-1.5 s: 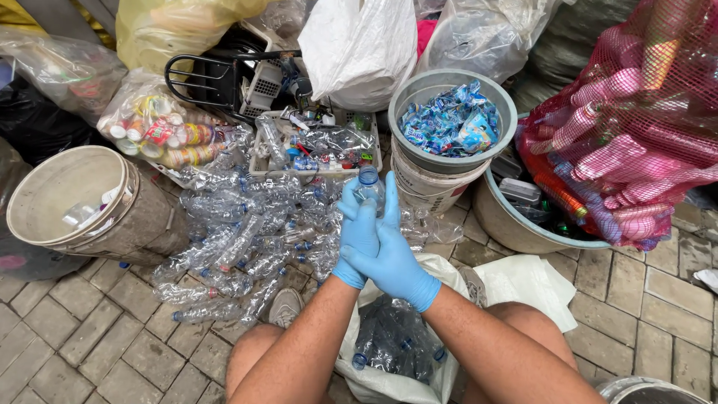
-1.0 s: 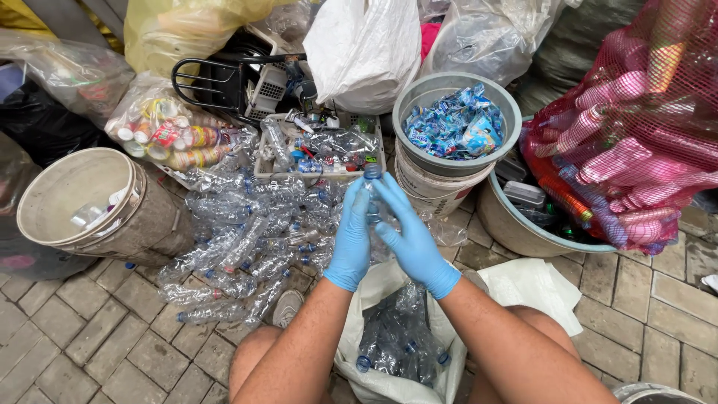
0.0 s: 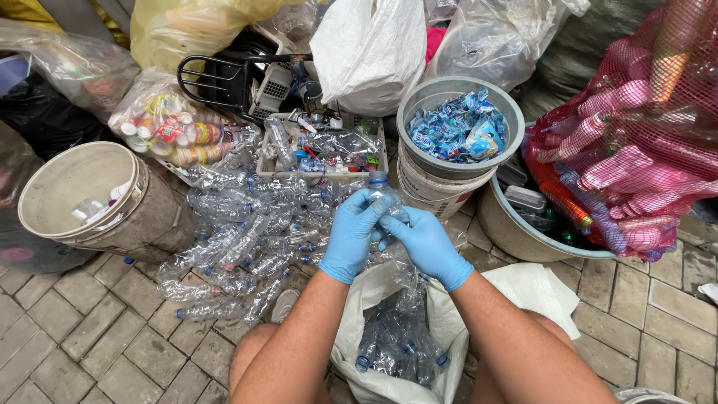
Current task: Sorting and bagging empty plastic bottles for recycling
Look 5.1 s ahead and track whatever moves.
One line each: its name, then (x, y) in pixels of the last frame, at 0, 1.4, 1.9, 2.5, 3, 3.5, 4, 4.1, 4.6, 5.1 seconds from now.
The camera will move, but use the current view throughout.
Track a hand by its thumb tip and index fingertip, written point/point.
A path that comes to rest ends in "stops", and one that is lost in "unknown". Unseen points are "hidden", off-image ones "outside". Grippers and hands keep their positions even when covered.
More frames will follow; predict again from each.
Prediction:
small clear plastic bottle with blue neck ring: (385, 206) (354, 222) (346, 221) (368, 177) (391, 193) (399, 203) (397, 208) (397, 209) (397, 213) (389, 226)
left hand: (392, 197)/(387, 202) (322, 172)/(342, 186) (302, 172)/(325, 183) (372, 182)/(372, 181) (394, 196)/(389, 190) (400, 203)/(401, 198) (394, 215)/(398, 209) (393, 215)/(397, 209) (393, 211)/(394, 199) (379, 204)/(387, 202)
right hand: (372, 221)/(369, 226) (358, 251)/(364, 257) (346, 251)/(367, 268) (364, 225)/(378, 250) (390, 208)/(390, 214) (401, 198)/(399, 200) (397, 206)/(400, 205) (396, 205)/(400, 206) (397, 204)/(401, 208) (427, 180)/(373, 214)

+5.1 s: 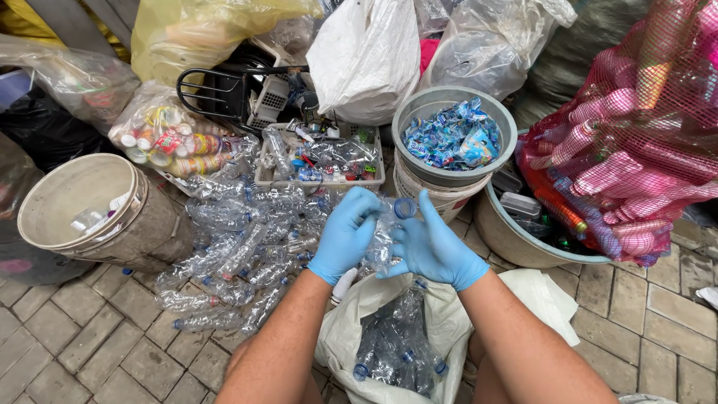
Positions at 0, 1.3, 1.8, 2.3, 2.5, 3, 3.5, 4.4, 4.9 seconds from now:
small clear plastic bottle with blue neck ring: (385, 233) (399, 196) (404, 199) (403, 204) (392, 205) (409, 217) (415, 215) (410, 220) (391, 235)
left hand: (375, 212)/(382, 210) (397, 213)/(388, 193) (385, 217)/(384, 202) (388, 207)/(391, 202) (397, 213)/(382, 207) (424, 234)/(400, 216) (428, 232)/(403, 216) (416, 234)/(395, 229) (377, 199)/(399, 203)
right hand: (421, 187)/(368, 222) (402, 213)/(398, 179) (410, 219)/(398, 187) (388, 231)/(396, 196) (384, 241)/(397, 201) (421, 192)/(416, 204) (426, 179)/(426, 192) (411, 184)/(412, 200) (403, 202)/(385, 212)

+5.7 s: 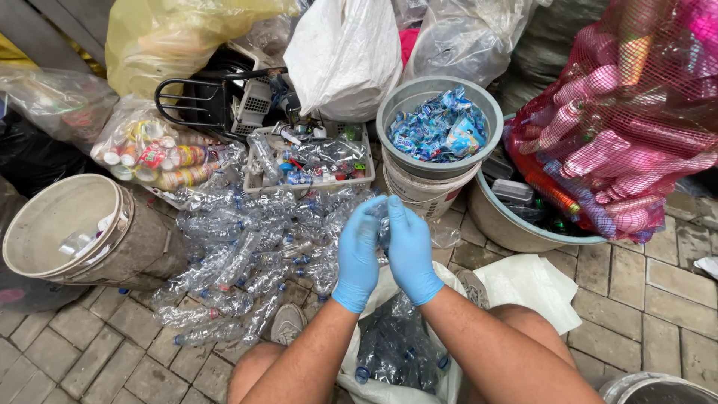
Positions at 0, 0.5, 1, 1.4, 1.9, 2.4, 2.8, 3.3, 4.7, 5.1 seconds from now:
small clear plastic bottle with blue neck ring: (383, 228) (378, 221) (374, 220) (371, 237) (361, 281) (359, 310) (362, 278) (382, 221) (386, 223) (411, 310)
left hand: (371, 209)/(385, 195) (377, 213)/(385, 205) (369, 213)/(376, 201) (363, 221)/(374, 213) (349, 262)/(355, 258) (350, 282)/(356, 285) (352, 257)/(358, 272) (364, 211)/(366, 198) (362, 209)/(366, 197) (378, 330)/(354, 299)
right hand: (391, 199)/(376, 214) (383, 213)/(371, 220) (369, 220)/(358, 218) (372, 223)/(361, 218) (364, 261)/(376, 282) (357, 277)/(365, 298) (362, 286)/(384, 299) (389, 202)/(387, 229) (389, 215)/(385, 214) (407, 309)/(405, 303)

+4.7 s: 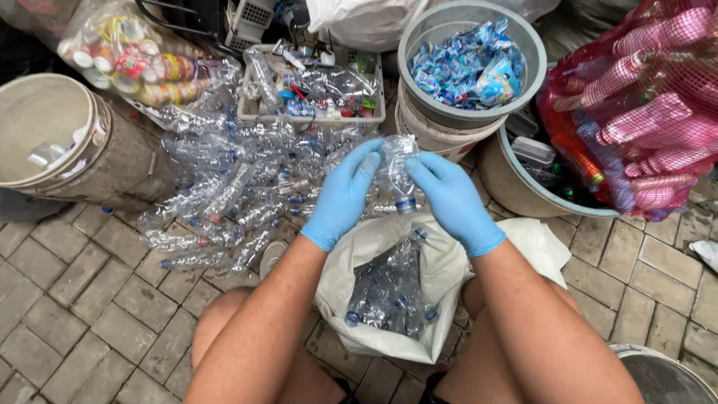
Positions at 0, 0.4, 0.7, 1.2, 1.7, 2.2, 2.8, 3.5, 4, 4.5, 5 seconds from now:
small clear plastic bottle with blue neck ring: (399, 173) (409, 266) (373, 279) hidden hidden hidden hidden hidden hidden hidden hidden
white woven sack with rolled rim: (390, 287) (390, 288) (389, 285) (383, 272) (372, 278) (379, 272) (376, 262) (377, 266) (379, 264) (368, 274) (364, 294)
left hand: (375, 153)/(380, 140) (372, 279)/(349, 245) (343, 247)/(339, 244) (331, 227)/(335, 216) (320, 218)/(314, 229) (317, 275)/(318, 249) (308, 255)/(314, 235) (286, 241)/(302, 214) (318, 235)/(312, 217) (291, 246)/(288, 238) (309, 221)/(303, 209)
right hand: (404, 164)/(399, 162) (407, 264)/(404, 257) (372, 279)/(366, 273) (353, 292)/(348, 279) (387, 265)/(380, 249) (439, 247)/(451, 239) (453, 222)/(470, 226) (466, 233)/(460, 215) (442, 230)/(443, 215) (435, 251)/(438, 239) (427, 269)/(423, 239)

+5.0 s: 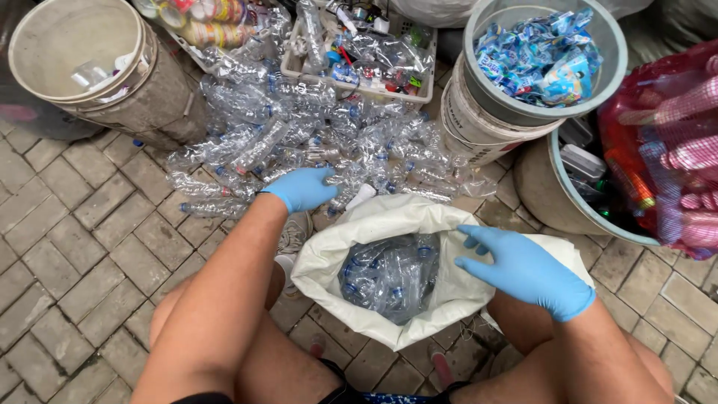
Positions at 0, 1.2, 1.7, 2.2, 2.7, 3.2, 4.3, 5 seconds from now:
white woven sack with rolled rim: (389, 270) (408, 262) stops
large clear plastic bottle with blue neck ring: hidden (346, 180) (393, 132) (432, 132) (419, 112) (415, 109) (403, 123) (438, 88)
left hand: (341, 188)/(335, 176) (334, 195)/(330, 195) (357, 123)/(364, 107) (407, 131)/(352, 97) (408, 78)/(400, 64) (411, 56)/(410, 47) (413, 70)/(384, 96) (442, 121)/(441, 122)
right hand: (461, 258)/(459, 227) (440, 323)/(418, 291) (459, 175)/(490, 118) (479, 153)/(473, 161) (415, 166)/(421, 158) (402, 174)/(421, 178) (385, 179)/(409, 197) (469, 124)/(448, 170)

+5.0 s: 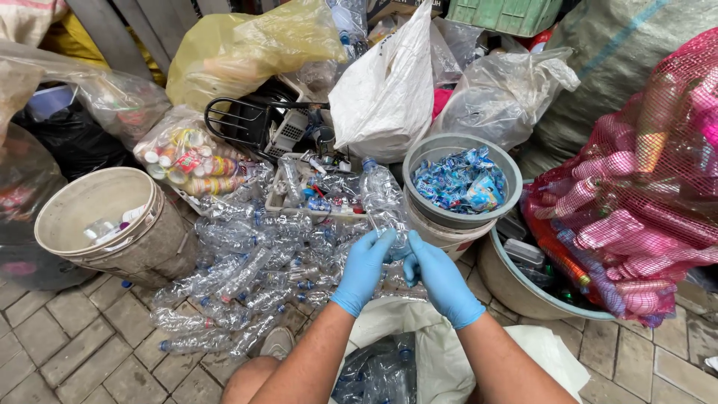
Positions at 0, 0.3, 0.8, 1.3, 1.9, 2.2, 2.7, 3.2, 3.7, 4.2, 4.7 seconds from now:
large clear plastic bottle with blue neck ring: (384, 209) (386, 214) (388, 213) (389, 207) (390, 201) (385, 209) (376, 206) (376, 206) (376, 216) (393, 206) (396, 202)
left hand: (392, 231)/(394, 231) (399, 230)/(396, 250) (403, 233)/(404, 243) (401, 236)/(406, 252) (394, 235)/(402, 236) (402, 246)/(408, 242) (415, 258)/(403, 241) (414, 262)/(402, 243) (416, 270)/(407, 240) (417, 269)/(407, 239) (407, 256)/(403, 252)
right hand: (408, 231)/(402, 267) (404, 234)/(396, 260) (406, 239)/(395, 249) (407, 240)/(402, 259) (399, 239)/(408, 258) (402, 243)/(410, 263) (407, 239)/(399, 251) (394, 244)/(388, 247) (394, 260)/(390, 254) (399, 250)/(398, 242) (404, 248)/(404, 268)

